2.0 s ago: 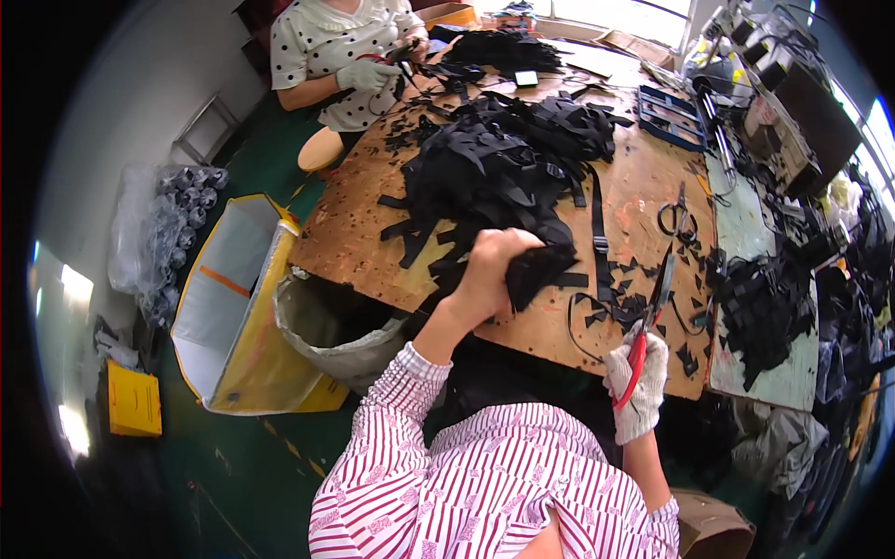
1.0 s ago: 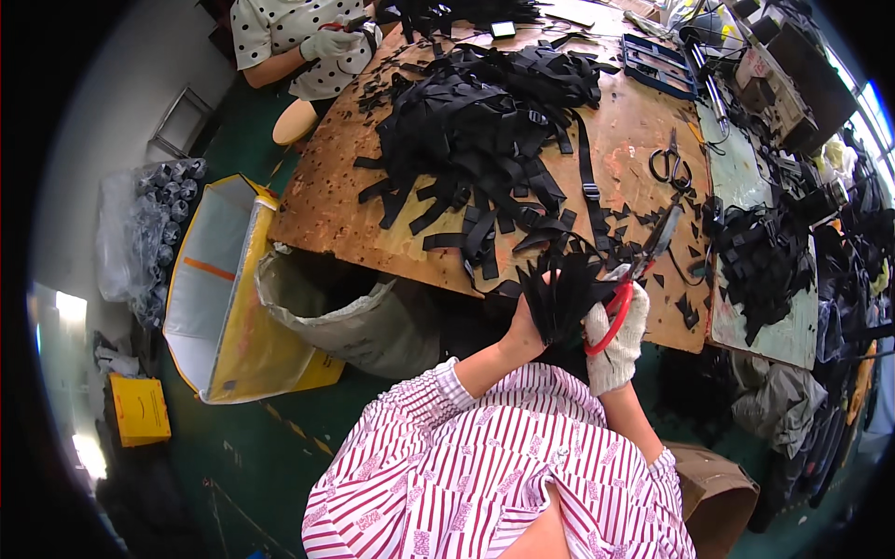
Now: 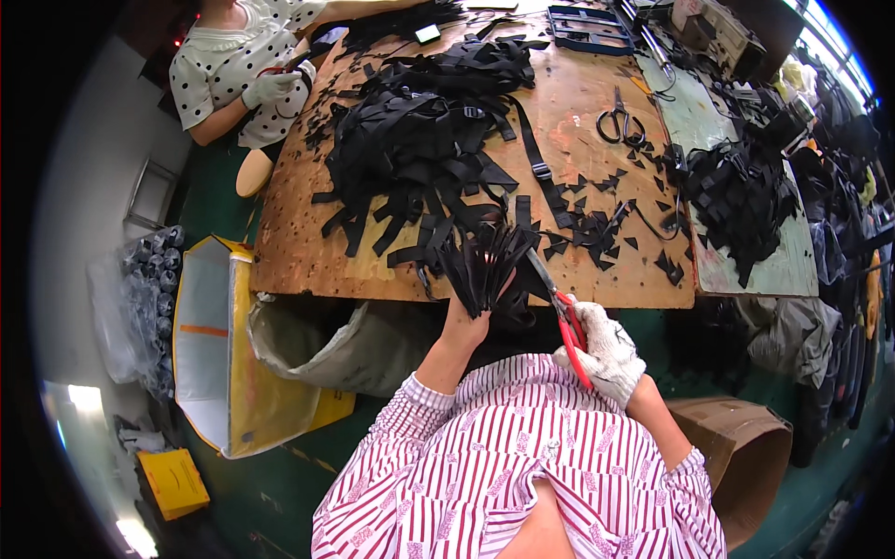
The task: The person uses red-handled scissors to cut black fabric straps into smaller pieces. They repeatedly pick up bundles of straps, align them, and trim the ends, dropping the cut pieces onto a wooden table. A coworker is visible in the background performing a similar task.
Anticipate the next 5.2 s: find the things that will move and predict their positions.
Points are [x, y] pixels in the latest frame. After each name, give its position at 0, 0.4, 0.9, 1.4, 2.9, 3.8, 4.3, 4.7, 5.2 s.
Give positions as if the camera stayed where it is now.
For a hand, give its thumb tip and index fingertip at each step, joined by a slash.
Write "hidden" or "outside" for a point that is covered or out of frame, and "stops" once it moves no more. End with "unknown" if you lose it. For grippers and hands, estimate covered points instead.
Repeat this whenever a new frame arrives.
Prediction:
red-handled scissors: [557, 300] [557, 300] [556, 300] [558, 302] [560, 304] [564, 290] [582, 252] [592, 246] [647, 266]
bundle of black straps: [484, 266] [479, 262] [487, 269] [482, 268] [496, 277] [498, 280] [526, 304] [482, 276] [322, 191]
left hand: [492, 303]/[483, 249] [493, 282]/[498, 262] [496, 302]/[490, 258] [506, 277]/[499, 266] [500, 316]/[497, 258] [502, 309]/[494, 258] [528, 291]/[545, 280] [469, 259]/[486, 242] [321, 151]/[325, 137]
right hand: [556, 357]/[578, 311] [550, 350]/[568, 324] [550, 349]/[565, 327] [566, 342]/[556, 329] [563, 344]/[560, 330] [556, 327]/[559, 316] [562, 295]/[581, 262] [558, 286]/[579, 261] [613, 293]/[631, 281]

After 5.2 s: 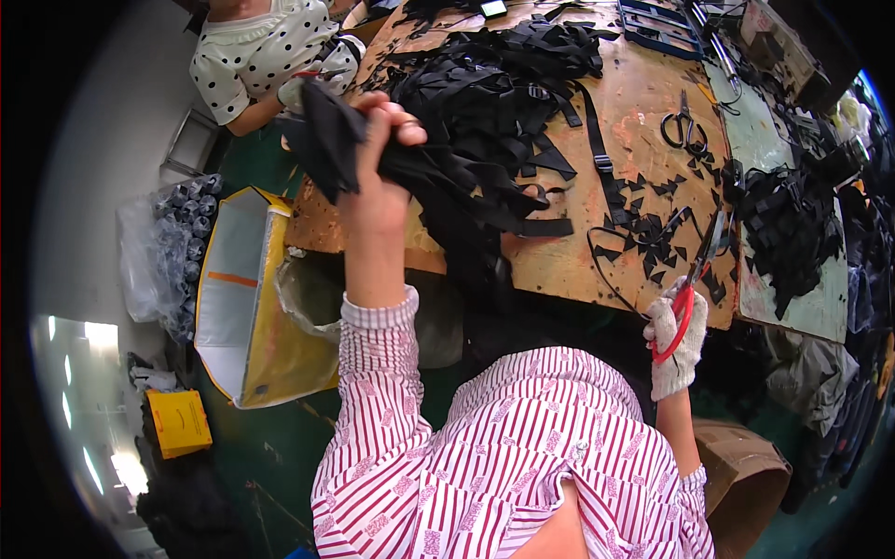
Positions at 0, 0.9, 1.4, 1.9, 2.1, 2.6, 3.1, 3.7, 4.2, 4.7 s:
red-handled scissors: [694, 279] [674, 286] [663, 280] [653, 234] [676, 244] [650, 256] [596, 286] stops
bundle of black straps: [378, 154] [526, 196] [499, 180] [527, 265] [539, 277] [526, 258] [503, 235] [520, 245] [525, 258] [528, 261]
left hand: [381, 112]/[386, 98] [541, 201]/[558, 181] [505, 165]/[515, 163] [528, 238]/[553, 235] [546, 264]/[570, 253] [540, 274]/[554, 251] [547, 239]/[543, 235] [550, 261]/[559, 248] [543, 285]/[561, 257] [547, 279]/[550, 261]
right hand: [657, 301]/[675, 291] [641, 309]/[661, 300] [630, 306]/[651, 295] [619, 266]/[630, 254] [632, 273]/[658, 256] [613, 300]/[641, 276] [582, 348]/[606, 312] [586, 331]/[601, 311] [583, 337]/[603, 307] [578, 339]/[602, 310]

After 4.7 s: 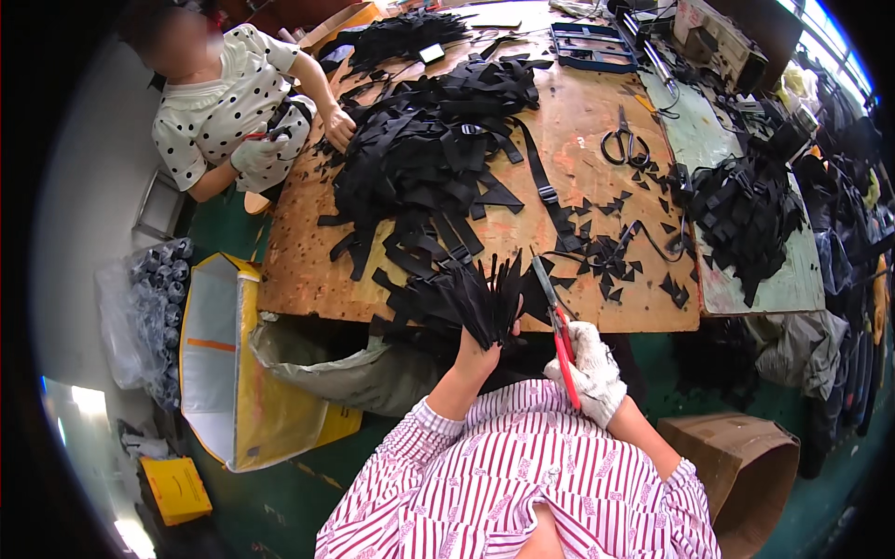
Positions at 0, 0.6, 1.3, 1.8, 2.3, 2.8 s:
red-handled scissors: [555, 312] [558, 310] [564, 317] [577, 280] [612, 279] [676, 305]
bundle of black straps: [484, 302] [490, 304] [479, 300] [499, 315] [467, 289] [300, 137]
left hand: [505, 316]/[505, 299] [506, 330]/[501, 288] [503, 311]/[505, 298] [514, 320]/[522, 298] [474, 276]/[470, 258] [297, 153]/[299, 136]
right hand: [545, 368]/[566, 337] [548, 362]/[563, 339] [555, 356]/[561, 342] [553, 321]/[572, 297] [578, 316]/[597, 301] [639, 330]/[651, 319]

